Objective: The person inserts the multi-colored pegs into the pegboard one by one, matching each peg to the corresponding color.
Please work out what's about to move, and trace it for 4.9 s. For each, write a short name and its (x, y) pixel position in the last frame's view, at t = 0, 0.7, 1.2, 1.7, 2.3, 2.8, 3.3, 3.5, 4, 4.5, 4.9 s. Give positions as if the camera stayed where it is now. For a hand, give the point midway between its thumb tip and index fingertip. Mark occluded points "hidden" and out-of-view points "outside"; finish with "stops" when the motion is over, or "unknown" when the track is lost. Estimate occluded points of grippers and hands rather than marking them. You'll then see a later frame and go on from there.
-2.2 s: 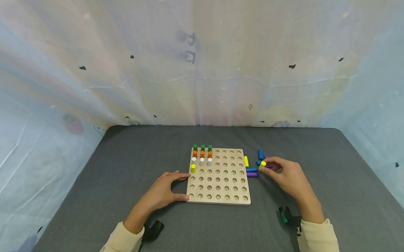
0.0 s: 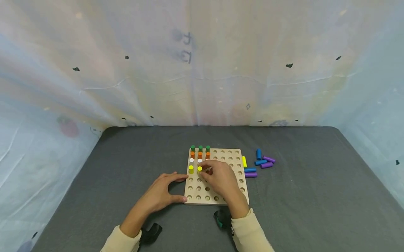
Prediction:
yellow peg: (244, 162) (244, 162) (244, 162) (244, 161) (245, 158) (247, 157) (247, 155) (247, 156) (250, 152) (231, 156) (214, 165)
right hand: (196, 171) (212, 168) (243, 159) (242, 162) (245, 160) (246, 158) (244, 157) (243, 157) (244, 153) (227, 159) (209, 168)

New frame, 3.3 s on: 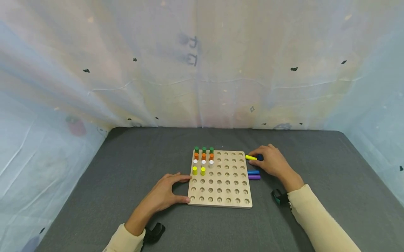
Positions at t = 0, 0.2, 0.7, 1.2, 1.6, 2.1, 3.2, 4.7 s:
yellow peg: (251, 157) (251, 158) (253, 154) (235, 158) (218, 166) (211, 169) stops
right hand: (247, 160) (247, 159) (248, 155) (230, 161) (213, 169) (206, 172) (243, 166) (266, 170)

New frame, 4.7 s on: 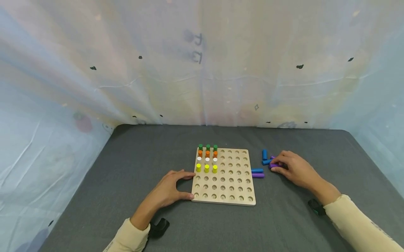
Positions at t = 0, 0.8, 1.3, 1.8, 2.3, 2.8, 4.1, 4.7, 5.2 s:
purple peg: (275, 166) (271, 164) (262, 165) (241, 169) (217, 168) (200, 175) stops
right hand: (270, 169) (269, 167) (260, 167) (239, 172) (213, 172) (197, 177) (214, 168) (264, 154) (276, 152)

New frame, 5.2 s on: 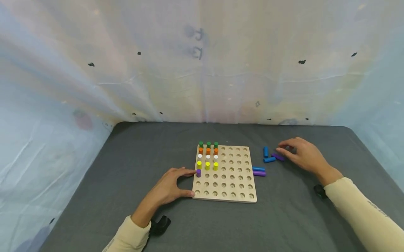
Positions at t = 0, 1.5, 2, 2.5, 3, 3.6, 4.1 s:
purple peg: (278, 157) (279, 153) (285, 149) (283, 149) (264, 158) (249, 163) (229, 170)
right hand: (277, 150) (276, 156) (283, 151) (279, 152) (262, 162) (246, 168) (225, 174)

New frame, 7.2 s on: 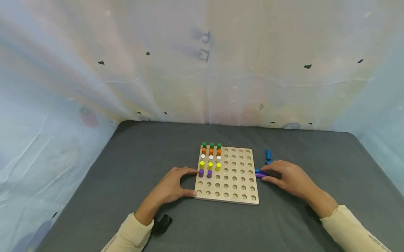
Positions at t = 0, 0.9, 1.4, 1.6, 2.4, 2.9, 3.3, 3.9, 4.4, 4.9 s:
purple peg: (261, 176) (261, 176) (262, 178) (263, 178) (265, 169) (261, 170) (245, 172) (224, 172) (219, 172) (218, 174)
right hand: (261, 176) (262, 177) (260, 178) (259, 178) (262, 172) (257, 173) (241, 176) (220, 176) stops

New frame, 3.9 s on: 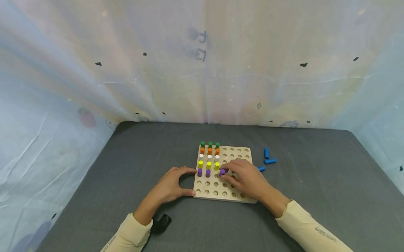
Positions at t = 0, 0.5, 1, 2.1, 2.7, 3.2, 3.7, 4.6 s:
blue peg: (263, 169) (263, 169) (263, 169) (263, 169) (258, 168) (257, 164) (255, 163) (224, 175)
right hand: (218, 175) (213, 176) (216, 176) (253, 170) (254, 171) (254, 166) (253, 167) (220, 178)

